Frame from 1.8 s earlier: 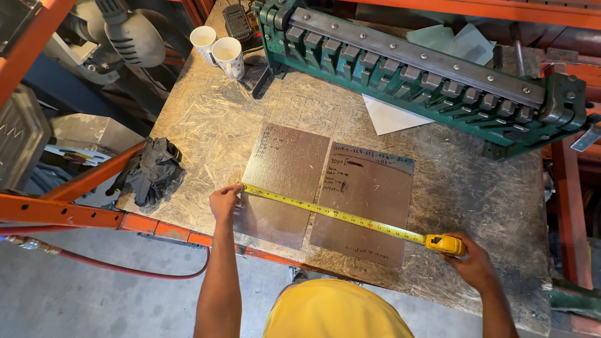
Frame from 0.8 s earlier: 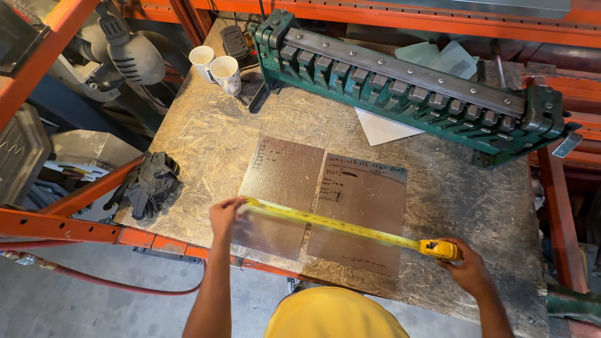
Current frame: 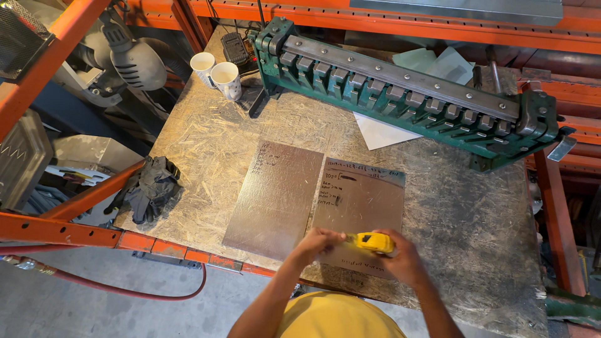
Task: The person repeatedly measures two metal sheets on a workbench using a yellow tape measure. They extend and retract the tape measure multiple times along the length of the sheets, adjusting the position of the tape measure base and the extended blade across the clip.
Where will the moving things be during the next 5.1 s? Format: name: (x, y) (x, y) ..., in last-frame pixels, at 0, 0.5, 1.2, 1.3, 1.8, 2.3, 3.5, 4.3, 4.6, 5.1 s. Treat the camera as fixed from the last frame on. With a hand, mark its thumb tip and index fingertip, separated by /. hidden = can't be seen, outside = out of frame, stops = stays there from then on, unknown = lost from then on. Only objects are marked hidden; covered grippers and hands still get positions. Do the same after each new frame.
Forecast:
yellow tape measure: (374, 242) (368, 243) (391, 237) (400, 239) (439, 253) (437, 251) (378, 238) (367, 236) (362, 232) (359, 232)
left hand: (345, 237)/(343, 243) (350, 245)/(352, 244) (318, 218)/(317, 222) (316, 217)/(315, 221) (314, 217)/(312, 220) (315, 217)/(315, 221) (361, 237)/(357, 242) (355, 235)/(355, 237) (350, 230)/(348, 232) (332, 233)/(334, 230)
right hand: (373, 258)/(373, 233) (365, 260)/(366, 235) (392, 251)/(391, 227) (398, 252)/(400, 228) (435, 267)/(438, 245) (433, 265)/(437, 243) (378, 254)/(378, 230) (362, 253)/(373, 220) (355, 249)/(366, 217) (373, 248)/(389, 224)

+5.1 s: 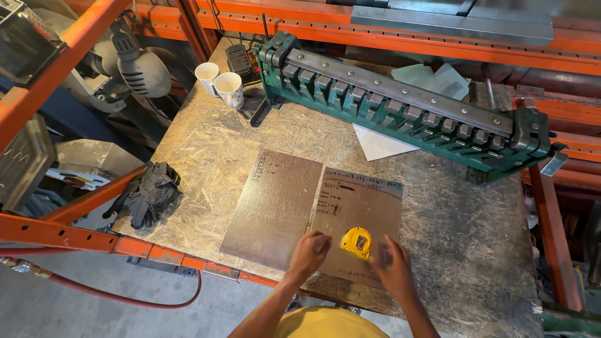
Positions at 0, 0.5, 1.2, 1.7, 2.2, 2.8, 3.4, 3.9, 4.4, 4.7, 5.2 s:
yellow tape measure: (357, 242) (357, 242) (357, 242) (357, 242) (357, 242) (356, 244) (344, 240) (358, 237) (403, 250) (437, 263) (437, 261)
left hand: (330, 243)/(332, 240) (322, 251)/(324, 234) (322, 251)/(325, 233) (321, 251)/(325, 234) (343, 249)/(339, 238) (342, 243)/(345, 247) (328, 239)/(330, 239) (320, 227)/(316, 229) stops
right hand: (371, 259)/(386, 235) (380, 273)/(386, 256) (379, 273)/(385, 256) (382, 266)/(385, 256) (359, 249)/(372, 232) (354, 256)/(366, 236) (340, 252)/(343, 229) (355, 251)/(355, 227) (401, 263)/(400, 240) (433, 277)/(434, 255) (432, 274)/(435, 253)

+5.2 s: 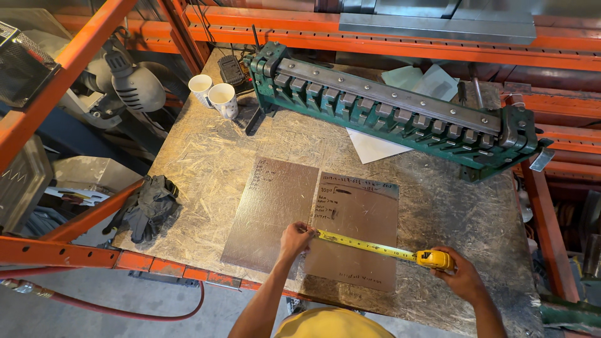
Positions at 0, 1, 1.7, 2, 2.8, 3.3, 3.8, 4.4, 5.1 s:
yellow tape measure: (434, 259) (370, 256) (372, 258) (400, 261) (446, 273) (444, 272) (443, 272) (403, 262) (357, 266)
left hand: (316, 229)/(312, 231) (354, 256)/(354, 258) (330, 251)/(332, 254) (244, 227)/(244, 226) (234, 222)/(230, 221) (238, 223)/(233, 221) (237, 223)/(232, 220) (284, 240)/(283, 236) (342, 266)/(341, 262)
right hand: (431, 272)/(432, 251) (368, 274)/(367, 249) (368, 271)/(370, 248) (395, 274)/(398, 252) (444, 285)/(444, 263) (442, 285)/(442, 263) (442, 284)/(442, 262) (400, 277)/(401, 253) (355, 283)/(355, 259)

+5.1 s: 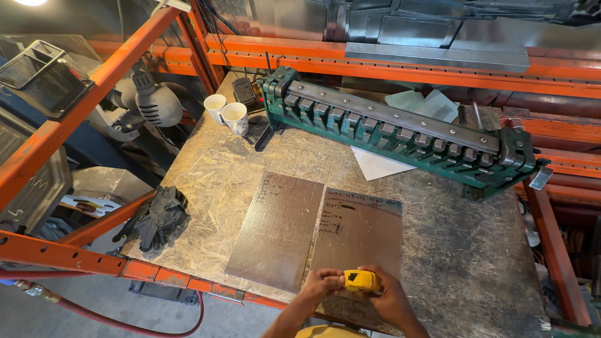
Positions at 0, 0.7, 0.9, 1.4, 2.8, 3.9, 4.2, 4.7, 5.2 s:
yellow tape measure: (361, 281) (363, 269) (361, 267) (359, 264) (358, 266) (355, 267) (349, 262) (389, 264) (444, 278)
left hand: (345, 279)/(344, 275) (349, 269)/(348, 273) (348, 265)/(348, 273) (345, 265)/(342, 262) (324, 281)/(320, 267) (338, 270)/(339, 266) (335, 268)/(334, 266) (317, 251)/(317, 254) (317, 249)/(317, 254)
right hand: (358, 296)/(358, 272) (358, 290)/(367, 250) (357, 285)/(367, 247) (355, 282)/(372, 246) (378, 296)/(386, 280) (350, 282)/(358, 259) (342, 274)/(348, 254) (390, 279)/(389, 255) (442, 291)/(444, 271)

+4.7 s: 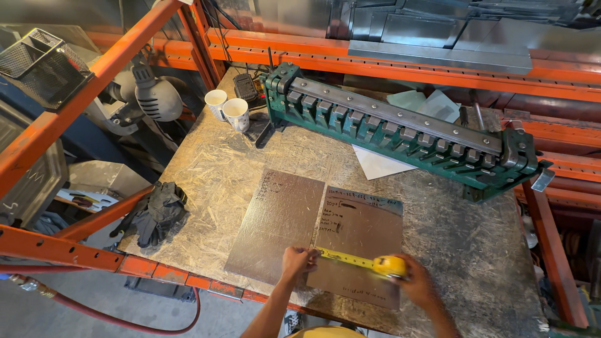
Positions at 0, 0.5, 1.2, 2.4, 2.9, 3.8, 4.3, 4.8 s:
yellow tape measure: (390, 266) (445, 280) (409, 271) (362, 267) (404, 270) (440, 280) (419, 272) (371, 265)
left hand: (318, 251)/(318, 254) (319, 249)/(318, 254) (328, 254)/(327, 255) (319, 255)/(319, 251) (241, 226)/(238, 229) (240, 228)/(240, 231) (264, 232)/(265, 234) (336, 257)/(338, 259)
right hand: (391, 281)/(390, 257) (443, 294)/(445, 273) (409, 285)/(410, 261) (358, 279)/(364, 257) (405, 284)/(406, 261) (441, 295)/(442, 272) (421, 288)/(422, 264) (374, 279)/(373, 257)

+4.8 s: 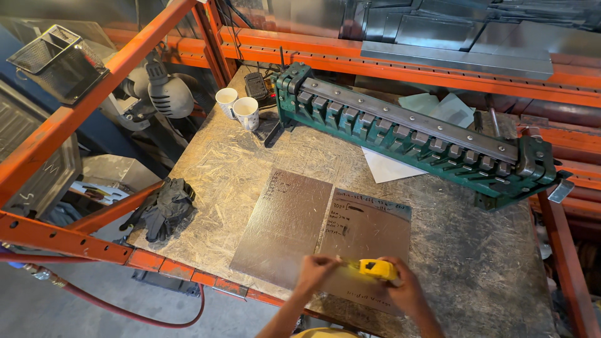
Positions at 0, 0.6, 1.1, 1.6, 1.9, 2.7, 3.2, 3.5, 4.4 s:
yellow tape measure: (377, 269) (369, 272) (389, 274) (451, 288) (453, 291) (406, 280) (375, 277) (370, 278) (344, 276)
left hand: (342, 260)/(344, 262) (354, 274)/(353, 272) (325, 253)/(330, 258) (318, 249)/(318, 257) (320, 249)/(317, 257) (344, 260)/(341, 266) (356, 273)/(359, 275) (355, 276)/(356, 277) (243, 233)/(243, 238)
right hand: (380, 284)/(380, 261) (370, 288)/(372, 263) (388, 287)/(390, 264) (450, 301)/(452, 279) (452, 304)/(455, 281) (405, 296)/(410, 270) (373, 293)/(377, 267) (368, 294)/(372, 267) (339, 290)/(344, 268)

